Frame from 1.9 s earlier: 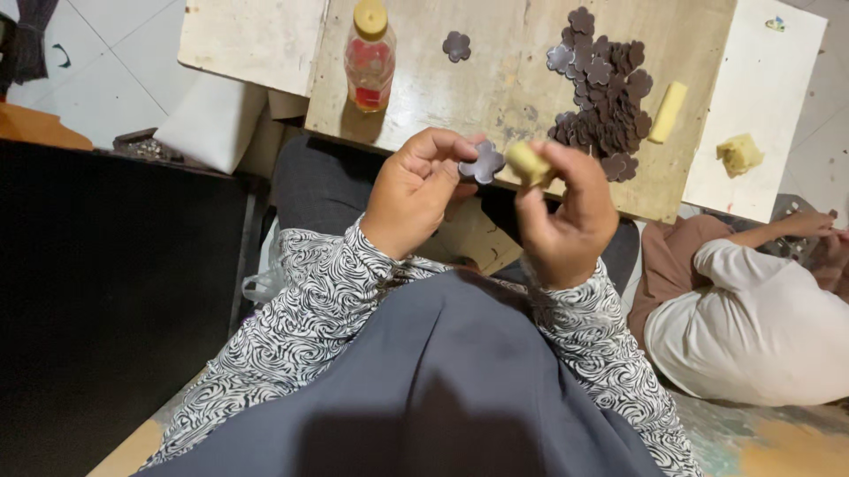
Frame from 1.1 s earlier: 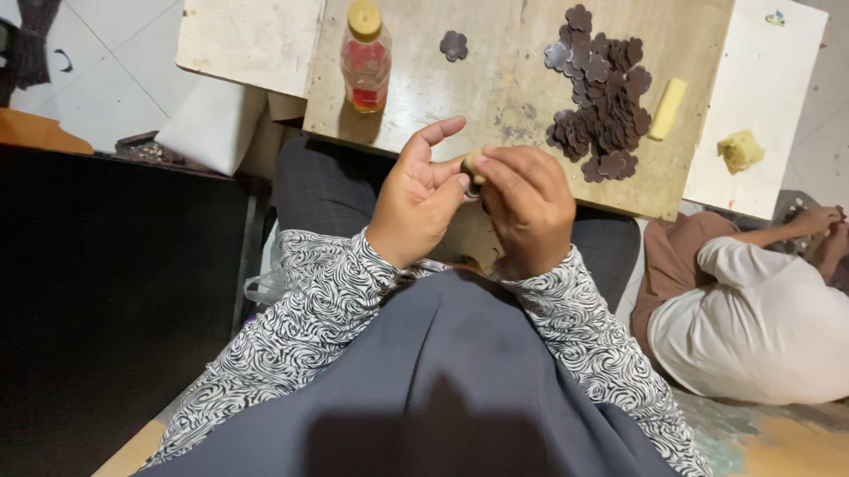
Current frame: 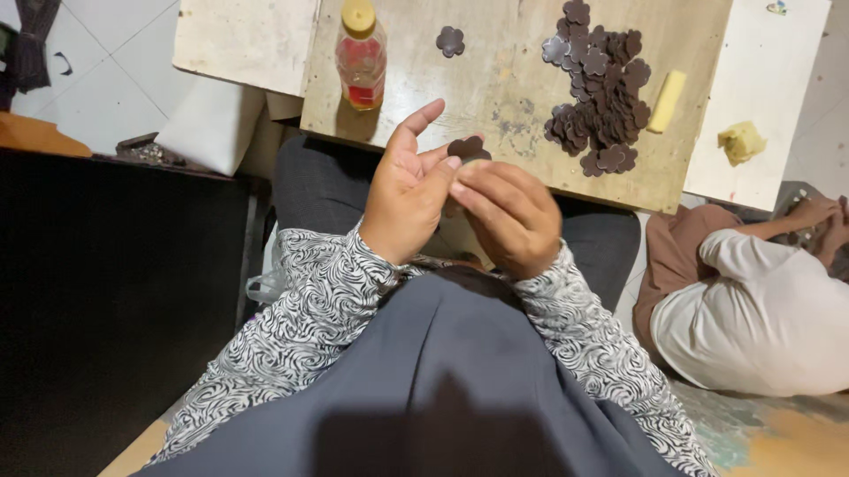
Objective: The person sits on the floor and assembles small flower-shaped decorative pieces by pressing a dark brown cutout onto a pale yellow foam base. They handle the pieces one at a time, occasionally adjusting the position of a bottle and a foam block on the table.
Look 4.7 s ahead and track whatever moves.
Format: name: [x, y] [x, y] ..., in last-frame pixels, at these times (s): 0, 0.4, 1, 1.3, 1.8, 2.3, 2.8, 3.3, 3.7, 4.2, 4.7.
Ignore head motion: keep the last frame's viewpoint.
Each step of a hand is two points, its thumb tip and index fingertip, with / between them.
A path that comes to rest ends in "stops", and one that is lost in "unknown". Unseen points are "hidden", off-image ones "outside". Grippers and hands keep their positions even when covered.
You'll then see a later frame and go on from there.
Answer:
dark brown flower cutout: [468, 154] [466, 164] [494, 150] [532, 149] [509, 146] [504, 156] [498, 149] [491, 139] [487, 148] hidden hidden
small folded yellow foam piece: [475, 167] [478, 168] [555, 139] [530, 163] [564, 137] [558, 145] [538, 154] [500, 166] [508, 152] hidden hidden
left hand: [451, 160]/[440, 102] [459, 169]/[450, 113] [471, 153]/[455, 69] [498, 157]/[476, 23] [482, 162]/[501, 134] [474, 168]/[497, 146] [466, 163]/[489, 144] [454, 151]/[479, 153] [461, 152]/[486, 145] [480, 176]/[500, 154] [469, 175]/[475, 124]
right hand: [480, 184]/[473, 178] [500, 166]/[497, 148] [550, 156]/[551, 124] [535, 172]/[532, 142] [552, 158]/[566, 122] [557, 155]/[561, 130] [539, 168]/[543, 144] [505, 175]/[509, 162] [526, 165]/[524, 141] [493, 182]/[489, 158] [512, 179]/[501, 155]

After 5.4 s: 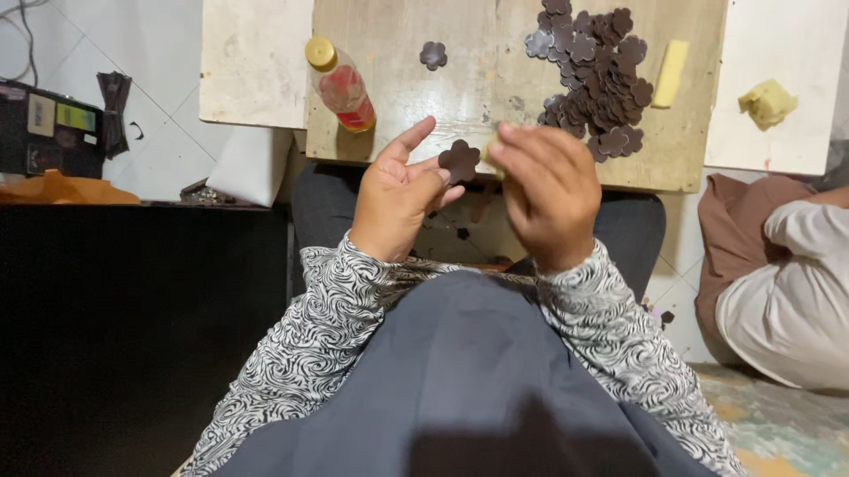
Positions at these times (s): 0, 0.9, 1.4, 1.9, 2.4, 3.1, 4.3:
dark brown flower cutout: [459, 162] [426, 72] stops
dark brown flower cutout: [539, 45] [539, 45] [539, 45] [537, 46] [493, 121] hidden [432, 143]
small folded yellow foam piece: [492, 150] [559, 188] [561, 187] [563, 188] [570, 179] [444, 146] [497, 156]
left hand: [441, 175]/[433, 125] [428, 81]/[405, 68] [502, 90]/[490, 64] [531, 57]/[521, 45] [490, 136]/[483, 114] [468, 151]/[490, 127] [448, 154]/[465, 129]
right hand: [497, 163]/[485, 145] [562, 194]/[567, 175] [563, 190]/[564, 172] [564, 189]/[562, 172] [571, 178]/[573, 161] [491, 156]/[471, 132] [493, 165]/[489, 154]

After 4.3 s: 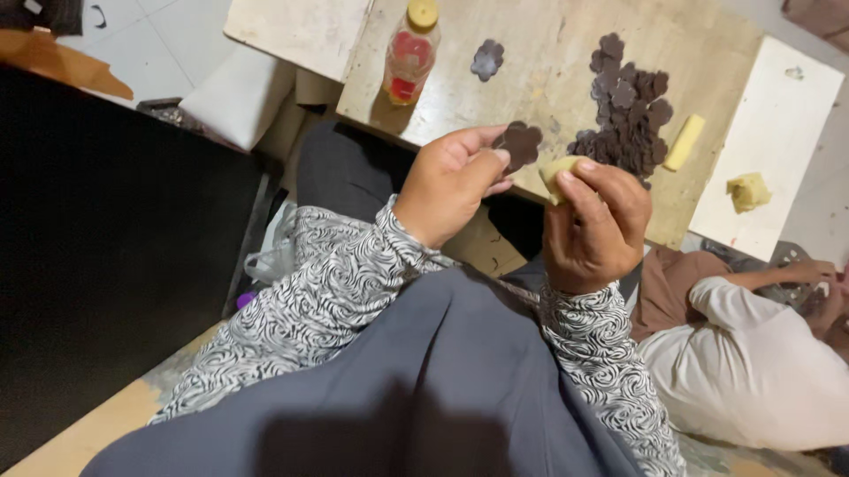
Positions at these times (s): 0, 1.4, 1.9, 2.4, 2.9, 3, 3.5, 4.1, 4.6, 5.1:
dark brown flower cutout: [517, 144] [518, 154] [512, 167] [497, 154] [495, 159] [492, 164] [497, 170] [493, 163] [498, 174] [502, 177]
small folded yellow foam piece: [561, 175] [516, 171] [538, 171] [520, 175] [519, 176] [527, 165] [560, 160] [523, 170] [524, 162] [530, 161]
left hand: [500, 157]/[518, 138] [499, 165]/[522, 158] [502, 169]/[513, 159] [497, 159]/[510, 149] [496, 160]/[510, 154] [493, 159]/[506, 155] [499, 169]/[507, 156] [501, 170]/[513, 167] [497, 178]/[517, 177] [501, 178]/[521, 173]
right hand: [550, 182]/[558, 171] [524, 184]/[526, 175] [540, 181]/[554, 154] [533, 190]/[536, 159] [526, 186]/[530, 165] [532, 176]/[536, 156] [557, 168]/[569, 148] [522, 180]/[531, 156] [529, 167]/[530, 152] [522, 162]/[524, 152]

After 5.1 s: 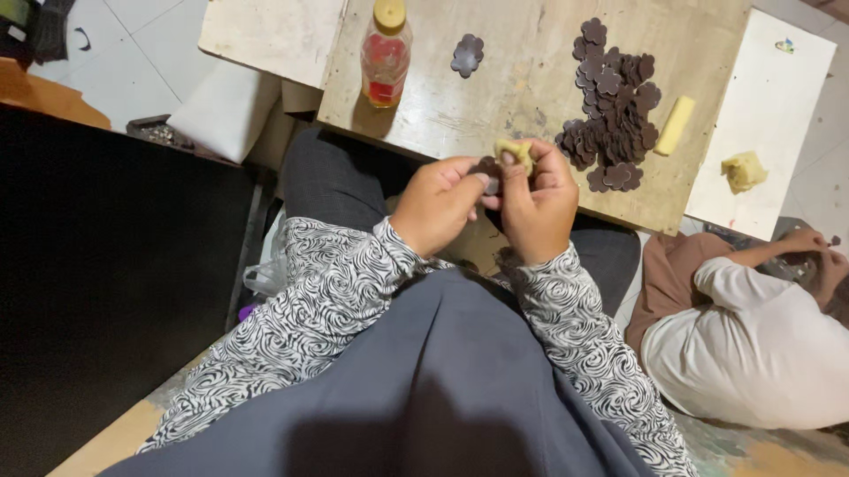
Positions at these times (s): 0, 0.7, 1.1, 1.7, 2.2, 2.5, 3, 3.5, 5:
dark brown flower cutout: [487, 174] [485, 168] [479, 173] [487, 180] [494, 187] [497, 176] [489, 171] [489, 180] [510, 167]
small folded yellow foam piece: [515, 155] [540, 150] [519, 161] [494, 167] [521, 161] [505, 186] [498, 187] [506, 163] [532, 193]
left hand: [487, 175]/[508, 168] [482, 175]/[496, 170] [476, 177]/[497, 165] [488, 186]/[508, 178] [491, 194]/[509, 180] [493, 193]/[514, 178] [474, 177]/[500, 179] [478, 187]/[507, 171] [500, 180]/[498, 149]
right hand: [507, 157]/[509, 147] [537, 148]/[540, 135] [526, 165]/[520, 146] [507, 168]/[509, 159] [523, 164]/[524, 153] [522, 185]/[521, 171] [511, 191]/[511, 176] [514, 171]/[515, 153] [530, 197]/[532, 179]

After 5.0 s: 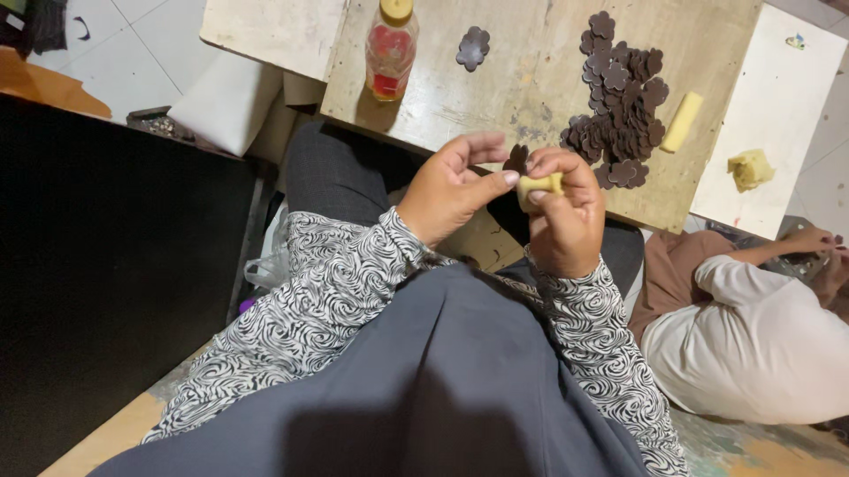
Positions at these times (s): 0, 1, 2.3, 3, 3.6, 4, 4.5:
dark brown flower cutout: [516, 163] [489, 150] [492, 162] [485, 165] [497, 173] [488, 164] [490, 165]
small folded yellow foam piece: [539, 189] [511, 173] [511, 162] [516, 171] [523, 164] [519, 166] [515, 170]
left hand: [506, 176]/[504, 145] [483, 154]/[499, 150] [490, 168]/[510, 160] [487, 170]/[497, 168] [497, 178]/[502, 179] [490, 167]/[496, 169] [488, 165]/[494, 164]
right hand: [537, 193]/[539, 176] [516, 179]/[518, 159] [521, 172]/[525, 159] [521, 166]/[524, 155] [515, 160]/[526, 150] [522, 163]/[527, 150] [518, 169]/[521, 159]

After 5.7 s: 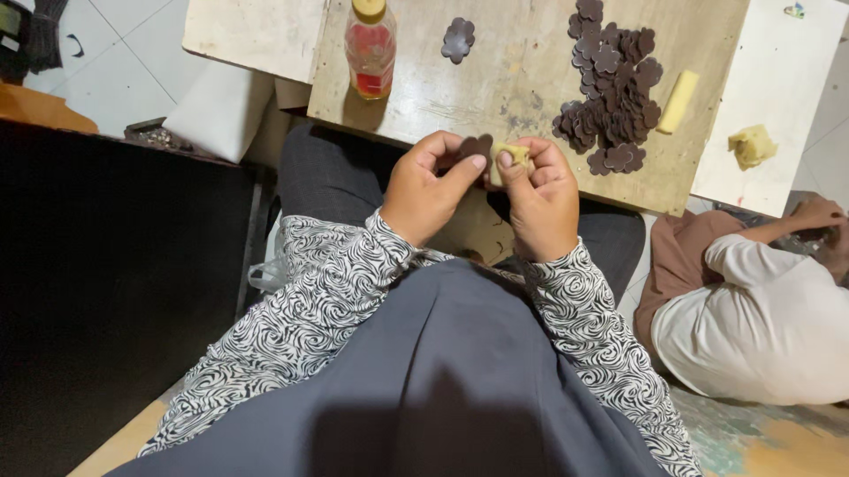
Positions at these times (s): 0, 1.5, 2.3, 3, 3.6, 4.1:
dark brown flower cutout: [475, 155] hidden [492, 162] [485, 157] [477, 147] [477, 153]
small folded yellow foam piece: [509, 162] [497, 163] [534, 151] [523, 143] [502, 154] [505, 156]
left hand: [479, 162]/[478, 157] [483, 179]/[488, 166] [481, 164]/[498, 155] [468, 154]/[488, 151] [459, 147]/[476, 148] [478, 166]/[491, 145]
right hand: [505, 155]/[509, 145] [492, 162]/[501, 153] [535, 144]/[539, 140] [518, 142]/[526, 128] [507, 162]/[520, 146] [508, 155]/[520, 140]

